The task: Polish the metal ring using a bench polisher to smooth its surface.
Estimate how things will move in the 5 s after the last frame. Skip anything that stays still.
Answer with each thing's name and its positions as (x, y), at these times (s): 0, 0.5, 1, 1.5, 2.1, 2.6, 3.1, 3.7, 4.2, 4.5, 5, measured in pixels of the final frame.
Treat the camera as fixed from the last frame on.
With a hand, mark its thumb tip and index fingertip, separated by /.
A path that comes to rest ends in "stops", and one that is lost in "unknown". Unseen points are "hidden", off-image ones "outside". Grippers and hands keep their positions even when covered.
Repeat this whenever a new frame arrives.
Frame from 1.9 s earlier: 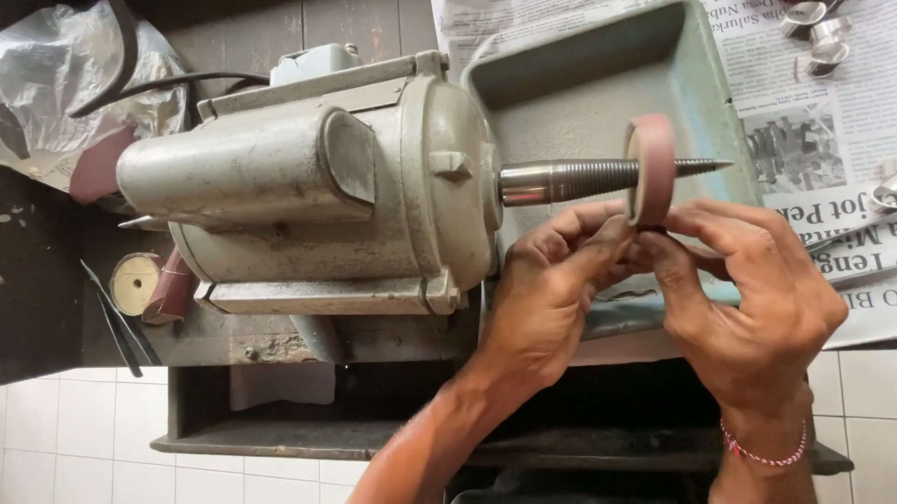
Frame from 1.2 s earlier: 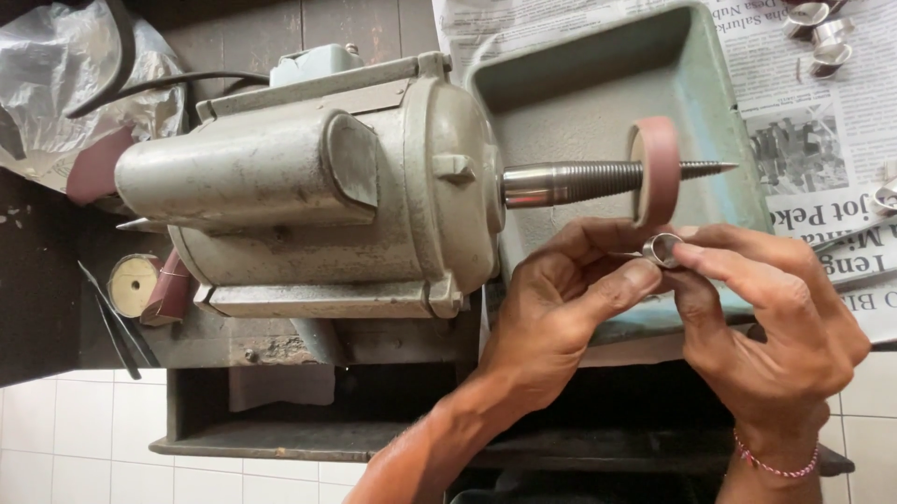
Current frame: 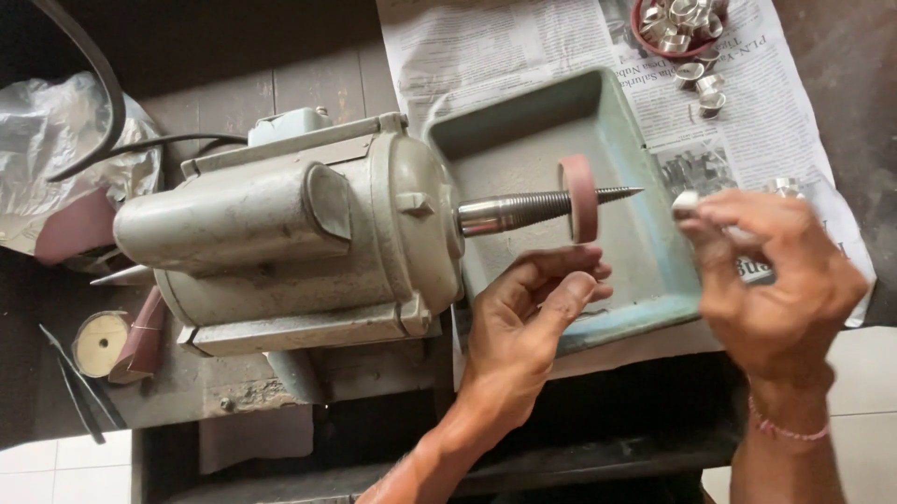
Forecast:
wide silver ring: (685, 204) (705, 205) (725, 206) (746, 206) stops
wide silver ring: (785, 188) (785, 188) (795, 185) (805, 182) (698, 293) (618, 316) (618, 311) (609, 307) (591, 285) stops
left hand: (588, 277)/(597, 255) (623, 268)/(636, 259) (621, 270)/(633, 261) (603, 270)/(616, 261) (584, 339)/(595, 317) (609, 335)/(605, 318) (614, 333)/(607, 320) (607, 332)/(595, 293) (584, 306)/(582, 274) (580, 298)/(579, 269) (580, 293)/(582, 272)
right hand: (692, 218)/(712, 210) (871, 103)/(851, 85) (815, 174)/(825, 158) (826, 185)/(839, 185) (701, 299)/(758, 290) (633, 332)/(660, 327) (634, 328)/(635, 312) (623, 317)/(626, 308) (602, 292)/(602, 289) (603, 287)/(603, 282) (605, 284)/(600, 280)

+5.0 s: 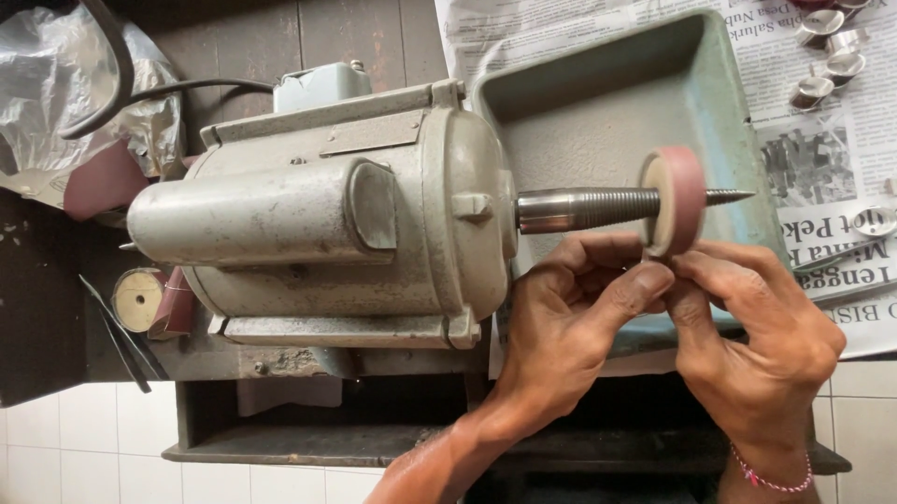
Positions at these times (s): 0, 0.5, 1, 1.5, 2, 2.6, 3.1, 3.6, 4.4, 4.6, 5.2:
wide silver ring: (656, 258) (654, 256) (656, 256) (655, 279) (658, 269) (653, 263) (653, 258) (653, 278) (652, 262) (652, 260) (648, 256)
left hand: (657, 272)/(657, 248) (656, 269)/(653, 245) (658, 271)/(661, 252) (658, 307)/(646, 259) (659, 297)/(646, 260) (659, 283)/(648, 256) (658, 275)/(649, 247) (654, 306)/(642, 268) (657, 285)/(641, 253) (655, 278)/(644, 248) (652, 273)/(647, 246)
right hand: (679, 263)/(675, 258) (677, 262)/(671, 260) (688, 266)/(673, 263) (677, 284)/(672, 280) (673, 273)/(673, 273) (674, 266)/(668, 264) (675, 264)/(669, 262) (676, 286)/(667, 282) (671, 268)/(669, 266) (670, 265)/(666, 263) (681, 265)/(665, 261)

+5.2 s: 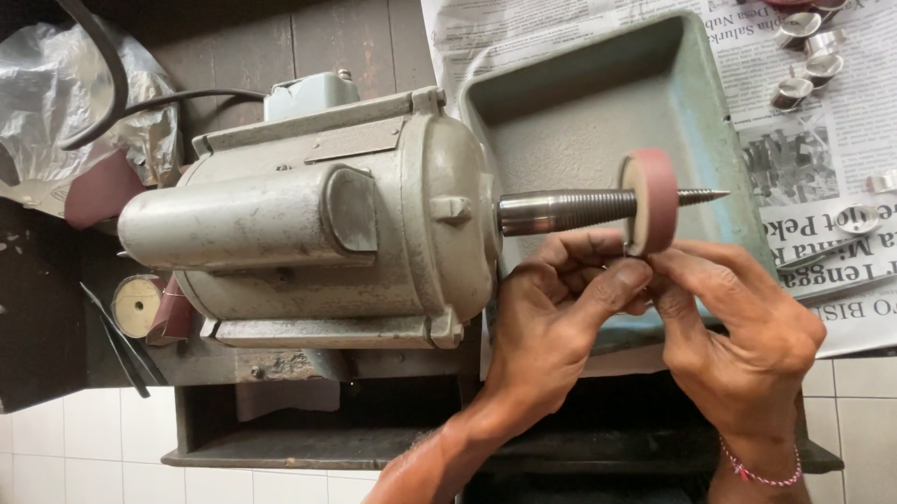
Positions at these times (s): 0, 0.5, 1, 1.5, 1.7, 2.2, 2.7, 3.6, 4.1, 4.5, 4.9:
wide silver ring: (635, 253) (642, 276) (636, 260) (634, 257) (634, 255) (633, 253) (639, 273) (633, 256) (629, 251) (643, 278) (637, 264)
left hand: (638, 270)/(635, 244) (648, 307)/(628, 266) (642, 283)/(629, 249) (642, 274)/(633, 247) (640, 268)/(632, 249) (635, 267)/(630, 245) (644, 302)/(626, 265) (640, 273)/(632, 247) (636, 266)/(629, 248) (648, 307)/(635, 265) (643, 288)/(630, 251)
right hand: (668, 262)/(652, 259) (664, 284)/(660, 285) (660, 266)/(651, 264) (666, 261)/(652, 260) (665, 260)/(648, 260) (666, 260)/(647, 257) (664, 279)/(657, 278) (664, 260)/(650, 259) (666, 262)/(652, 256) (662, 286)/(652, 281) (660, 271)/(647, 264)

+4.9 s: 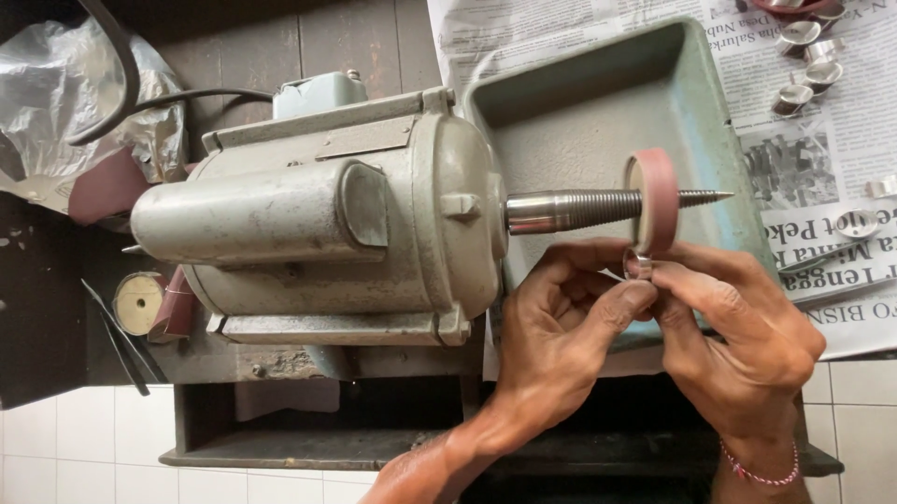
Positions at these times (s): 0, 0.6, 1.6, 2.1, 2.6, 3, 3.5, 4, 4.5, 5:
wide silver ring: (638, 265) (630, 256) (626, 249) (633, 256) (635, 263) (637, 265) (640, 261) (633, 256) (628, 250) (633, 268)
left hand: (644, 288)/(631, 252) (637, 274)/(627, 256) (637, 262)/(618, 250) (642, 273)/(630, 255) (643, 282)/(631, 253) (640, 289)/(634, 256) (643, 281)/(634, 247) (641, 275)/(628, 245) (633, 263)/(625, 246) (640, 291)/(626, 253)

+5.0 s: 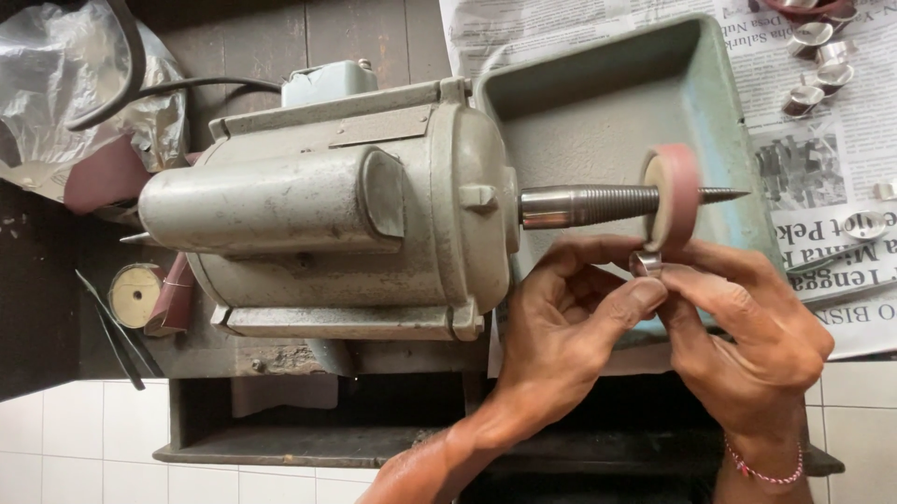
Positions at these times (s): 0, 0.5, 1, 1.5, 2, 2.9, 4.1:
wide silver ring: (646, 263) (643, 251) (638, 247) (651, 265) (651, 254) (651, 253) (705, 286)
left hand: (654, 285)/(640, 247) (653, 271)/(639, 239) (648, 260)/(637, 241) (662, 288)/(647, 252) (666, 273)/(645, 238) (666, 271)/(654, 250) (694, 310)/(684, 271)
right hand: (671, 273)/(660, 269) (682, 256)/(659, 254) (675, 250)/(660, 249) (673, 273)/(662, 268) (679, 256)/(670, 261) (675, 258)/(672, 259) (732, 311)/(723, 287)

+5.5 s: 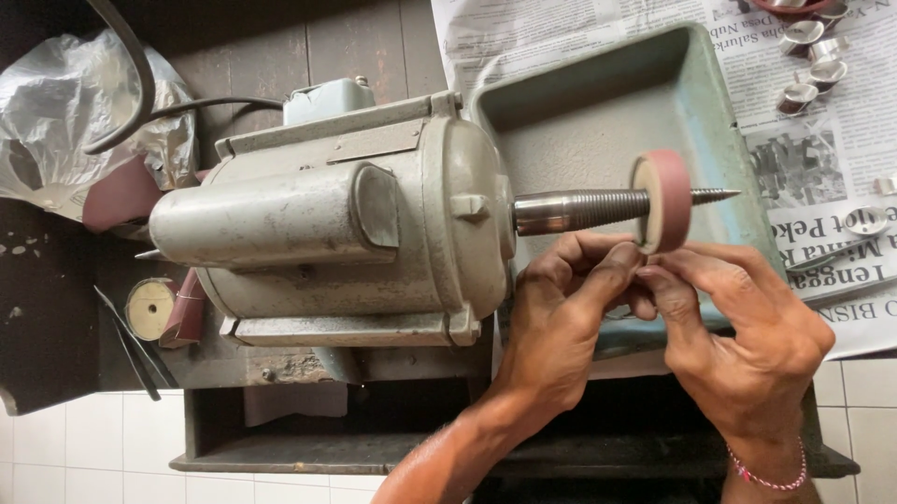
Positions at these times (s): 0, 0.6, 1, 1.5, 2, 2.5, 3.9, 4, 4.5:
wide silver ring: (643, 256) (633, 246) (635, 248) (653, 282) (631, 263) (627, 249) stops
left hand: (637, 248)/(645, 259) (626, 243)/(644, 261) (627, 244)/(635, 255) (649, 302)/(626, 271) (627, 280)/(610, 250) (624, 263)/(609, 242) (620, 264)/(607, 242) (621, 267)/(606, 243) (624, 268)/(613, 249)
right hand: (662, 259)/(660, 263) (653, 250)/(649, 254) (654, 252)/(649, 258) (681, 275)/(665, 268) (658, 275)/(653, 267) (652, 265)/(650, 257) stops

